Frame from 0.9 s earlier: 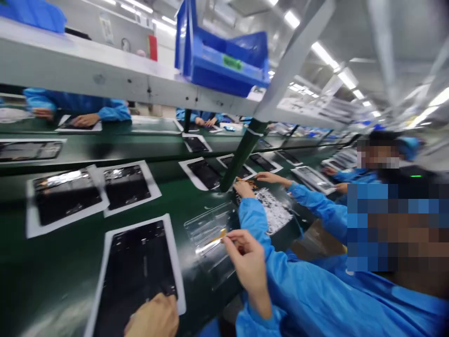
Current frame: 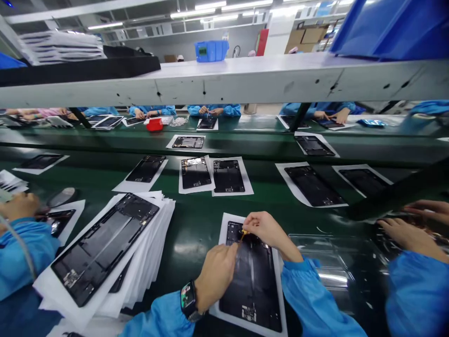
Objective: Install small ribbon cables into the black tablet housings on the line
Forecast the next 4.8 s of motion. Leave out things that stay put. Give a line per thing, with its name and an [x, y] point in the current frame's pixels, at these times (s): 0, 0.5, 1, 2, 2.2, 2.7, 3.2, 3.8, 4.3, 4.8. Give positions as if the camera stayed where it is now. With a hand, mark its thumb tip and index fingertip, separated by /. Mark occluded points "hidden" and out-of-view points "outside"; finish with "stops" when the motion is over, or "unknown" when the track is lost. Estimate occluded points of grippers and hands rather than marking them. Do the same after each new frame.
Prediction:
orange ribbon cable: [243, 235] [234, 235] [234, 236] [235, 236] [235, 236] [235, 236] [235, 238] [233, 238] stops
left hand: [232, 256]/[237, 248] [232, 251]/[234, 253] [233, 256]/[237, 254] [234, 258]/[237, 256] [234, 258]/[237, 256] [238, 262]/[238, 255] [228, 263]/[237, 257] [228, 273]/[234, 235] stops
right hand: [243, 227]/[245, 229] [234, 225]/[233, 226] [234, 229]/[236, 222] [237, 228]/[239, 222] [237, 228]/[239, 222] [239, 226]/[239, 220] [252, 252]/[253, 254] [235, 262]/[233, 266] [234, 263]/[229, 260] [234, 262]/[229, 264]

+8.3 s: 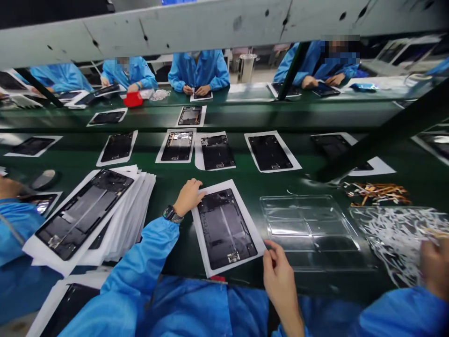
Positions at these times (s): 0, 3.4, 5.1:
black tablet housing on white sheet: [226, 227] [228, 197] [228, 197]
left hand: [205, 190]/[203, 186] outside [16, 251]/[5, 235]
right hand: [266, 250]/[264, 243] [125, 183]/[131, 190] [115, 171]/[102, 168]

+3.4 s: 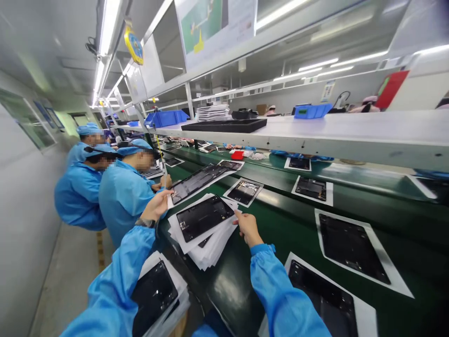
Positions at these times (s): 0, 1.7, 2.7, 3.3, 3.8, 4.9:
black tablet housing on white sheet: [321, 301] [321, 301] [321, 301] [321, 301] [321, 301] [310, 316]
black tablet housing on white sheet: [205, 217] [202, 213] [202, 224] [201, 209] [214, 209] [214, 209]
left hand: [173, 193]/[178, 190] [183, 216]/[176, 204] [179, 227]/[164, 222] [183, 229]/[174, 226] unknown
right hand: [236, 210]/[235, 216] [231, 198]/[223, 192] [232, 213]/[235, 224] [224, 198]/[231, 202] [341, 285]/[337, 287] outside

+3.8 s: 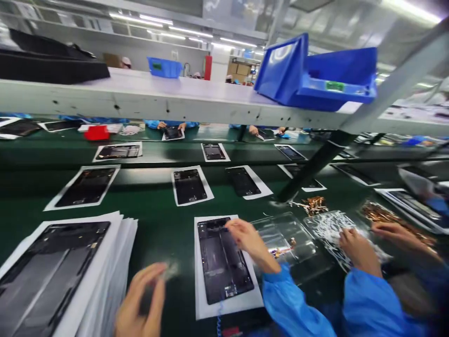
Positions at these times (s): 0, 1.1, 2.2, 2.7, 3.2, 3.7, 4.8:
orange ribbon cable: [281, 251] [288, 241] [208, 233] [198, 235] [198, 237] [198, 232] [216, 276]
right hand: [228, 225]/[226, 227] [289, 251]/[282, 248] [211, 225]/[211, 228] [200, 229]/[198, 231] [199, 230]/[203, 225] [203, 229]/[197, 230] [210, 269]/[210, 266]

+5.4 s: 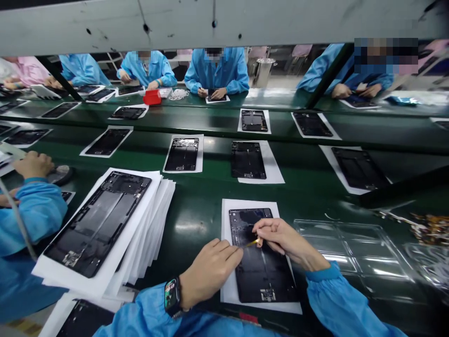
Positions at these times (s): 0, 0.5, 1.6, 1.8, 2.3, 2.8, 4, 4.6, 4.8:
orange ribbon cable: [254, 243] [247, 237] [238, 223] [238, 221] [238, 225] [239, 225] [240, 223] [237, 230] [238, 228]
left hand: [236, 259]/[242, 254] [233, 256]/[240, 252] [235, 244]/[241, 240] [236, 243]/[241, 239] [235, 245]/[241, 241] [241, 249]/[244, 244] [240, 255]/[244, 243] [231, 247]/[238, 235] [234, 255]/[236, 226]
right hand: [257, 230]/[254, 235] [253, 224]/[250, 233] [233, 216]/[237, 209] [234, 216]/[239, 206] [235, 214]/[240, 206] [237, 214]/[241, 205] [259, 242]/[261, 243] [250, 236]/[257, 244] [247, 243]/[248, 246]

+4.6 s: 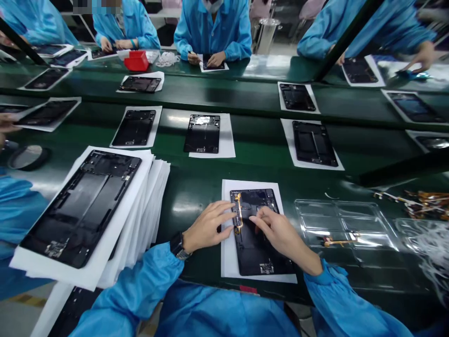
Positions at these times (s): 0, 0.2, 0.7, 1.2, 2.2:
left hand: [232, 228]/[239, 216] [235, 236]/[237, 207] [242, 246]/[239, 207] stops
right hand: [252, 216]/[259, 224] [248, 223]/[249, 226] [243, 229]/[241, 233] stops

